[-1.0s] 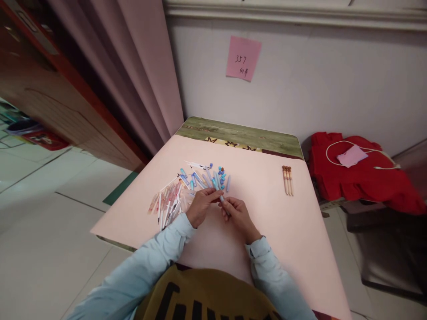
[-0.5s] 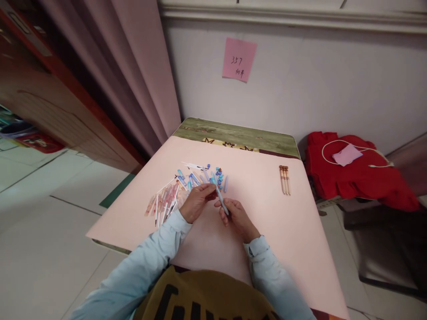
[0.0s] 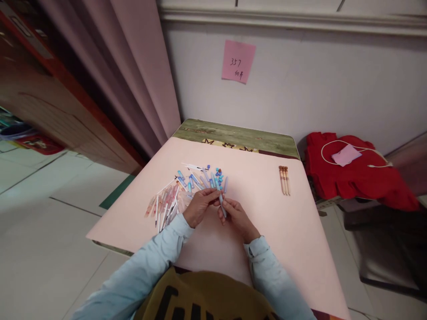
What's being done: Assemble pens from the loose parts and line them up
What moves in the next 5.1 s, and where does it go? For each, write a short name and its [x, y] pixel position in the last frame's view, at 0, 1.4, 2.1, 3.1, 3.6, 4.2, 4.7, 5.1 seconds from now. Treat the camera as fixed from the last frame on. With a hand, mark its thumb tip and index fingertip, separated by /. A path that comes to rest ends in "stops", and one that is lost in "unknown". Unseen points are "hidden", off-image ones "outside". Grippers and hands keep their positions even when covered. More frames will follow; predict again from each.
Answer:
light blue pen: [222, 204] [233, 190] [226, 193] [221, 192] [221, 197] [221, 189] [250, 182] [289, 174]
small blue pen topper: hidden hidden [209, 172] [214, 172] [217, 181] [217, 173] [249, 167] [290, 159]
left hand: [222, 192]/[224, 196] [223, 178]/[223, 178] [210, 174]/[211, 173] [216, 175]/[214, 171] [220, 176]/[215, 177] [226, 186]/[218, 181] [230, 203]/[228, 196] [224, 220]/[227, 220]
right hand: [223, 201]/[216, 205] [234, 193]/[231, 192] [230, 197]/[226, 193] [225, 199]/[225, 194] [221, 202]/[223, 201] [224, 200]/[224, 198] [251, 193]/[252, 194] [290, 180]/[291, 182]

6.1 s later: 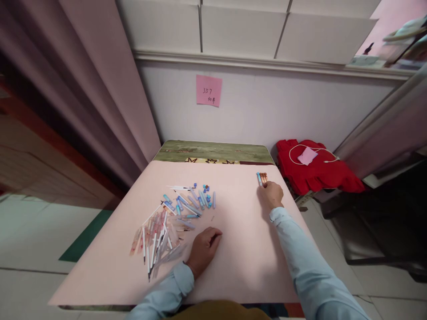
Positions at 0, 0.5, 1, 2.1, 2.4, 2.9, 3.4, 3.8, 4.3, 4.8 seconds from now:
left hand: [220, 236]/[223, 238] [220, 237]/[223, 238] [220, 238]/[223, 239] [200, 220]/[203, 218] [203, 221]/[206, 222] [201, 220]/[204, 219] [198, 221]/[200, 216] [199, 222]/[201, 221] [209, 228]/[210, 224] [215, 234]/[216, 231]
right hand: [263, 188]/[264, 187] [262, 188]/[264, 188] [229, 197]/[230, 202] [220, 207]/[220, 209] [220, 206]/[220, 210] [220, 206]/[220, 210] [220, 206]/[220, 210] [220, 207]/[220, 209] [217, 209]/[216, 205] [216, 211]/[212, 205]

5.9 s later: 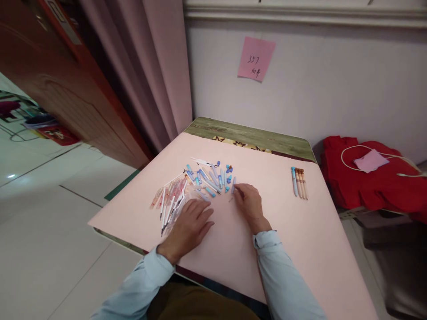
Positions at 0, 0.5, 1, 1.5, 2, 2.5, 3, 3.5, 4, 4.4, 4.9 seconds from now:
peach pen barrel: hidden hidden hidden hidden [230, 185] [226, 187] [226, 187] [236, 189] [243, 182] stops
left hand: [211, 221]/[216, 213] [194, 171]/[194, 171] [205, 171]/[210, 175] [210, 169]/[210, 175] [233, 188]/[231, 184] [229, 189]/[220, 174] [229, 188]/[221, 180] [228, 191]/[227, 177] [200, 167]/[202, 169] [209, 172]/[208, 176] [216, 156]/[212, 156]
right hand: [237, 191]/[233, 187] [237, 191]/[233, 188] [238, 190]/[234, 188] [239, 190]/[234, 187] [246, 185]/[243, 182] [231, 192]/[231, 188] [232, 194]/[230, 193] [236, 190]/[238, 191] [244, 186]/[243, 185] [245, 183]/[243, 184] [241, 184]/[241, 182]

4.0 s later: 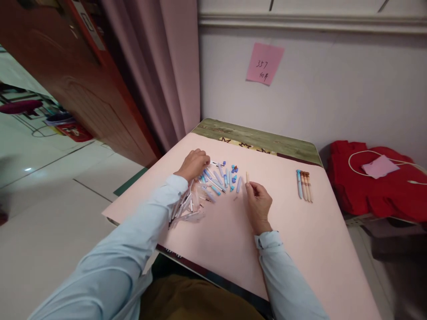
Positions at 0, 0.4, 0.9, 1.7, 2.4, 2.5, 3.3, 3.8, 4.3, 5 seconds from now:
peach pen barrel: [248, 181] [249, 179] [245, 180] [240, 183] [239, 189] [240, 190] [248, 185] stops
white ink refill: hidden hidden [222, 155] [223, 166] [229, 171] [230, 172] [254, 175] stops
left hand: [207, 165]/[208, 167] [215, 171]/[213, 175] [222, 154]/[219, 155] [226, 163]/[222, 165] [229, 167]/[224, 167] [231, 168]/[226, 168] [244, 192]/[241, 189] [245, 192]/[244, 190] [243, 193]/[239, 187] [244, 191]/[241, 191]
right hand: [249, 185]/[248, 184] [249, 182]/[248, 183] [246, 183]/[245, 181] [241, 186]/[240, 184] [237, 186]/[237, 186] [237, 186]/[237, 186] [250, 184]/[250, 179] [246, 189]/[257, 168] [246, 185]/[257, 171] [246, 185]/[259, 170]

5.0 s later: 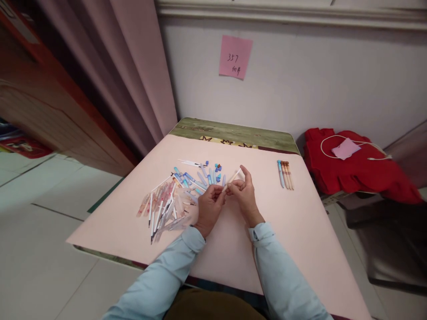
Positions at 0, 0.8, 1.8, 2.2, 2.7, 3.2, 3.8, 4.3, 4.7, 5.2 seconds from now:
peach pen barrel: [229, 182] [229, 183] [228, 185] [228, 186] [228, 187] [244, 183] [244, 189] [244, 195] [243, 191] [243, 189]
white ink refill: [234, 176] [234, 178] [232, 179] [232, 179] [232, 181] [247, 177] [244, 183] [242, 187] [241, 184] [241, 182]
left hand: [227, 192]/[224, 191] [228, 192]/[225, 191] [227, 195]/[226, 194] [227, 195]/[226, 191] [226, 195]/[226, 194] [233, 203]/[234, 203] [224, 223]/[226, 226] [191, 202]/[191, 203] [180, 190]/[181, 190] [178, 188]/[178, 187]
right hand: [229, 185]/[241, 168] [230, 186]/[241, 166] [229, 188]/[239, 167] [232, 185]/[236, 170] [230, 186]/[234, 172] [246, 185]/[249, 169] [243, 191]/[239, 178] [260, 191]/[260, 186] [240, 199]/[238, 202] [245, 196]/[248, 198]

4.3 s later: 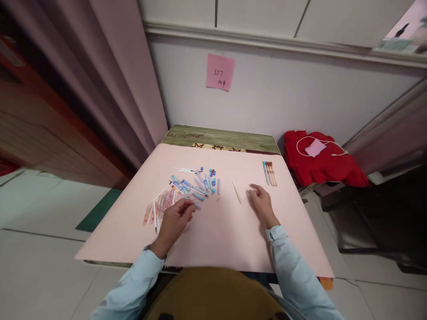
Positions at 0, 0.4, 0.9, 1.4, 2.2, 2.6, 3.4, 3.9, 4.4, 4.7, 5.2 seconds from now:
peach pen barrel: [238, 195] [237, 191] [236, 190] [235, 185] stops
white ink refill: [236, 188] [235, 186] [234, 184] [233, 180] stops
left hand: [196, 206]/[195, 207] [185, 197]/[184, 197] [182, 195]/[181, 195] [183, 196]/[182, 196] [174, 194]/[171, 195] [171, 198]/[169, 199] [151, 196]/[148, 196] [152, 194]/[150, 196] [165, 180]/[163, 183] [165, 179]/[163, 183] [175, 180]/[175, 182]
right hand: [251, 190]/[250, 185] [235, 199]/[234, 202] [239, 196]/[241, 197] [231, 190]/[233, 194] [240, 191]/[243, 193] [238, 190]/[240, 190] [239, 187]/[242, 185] [236, 189]/[235, 189] [234, 193]/[232, 194] [253, 189]/[246, 199] [250, 187]/[245, 197]

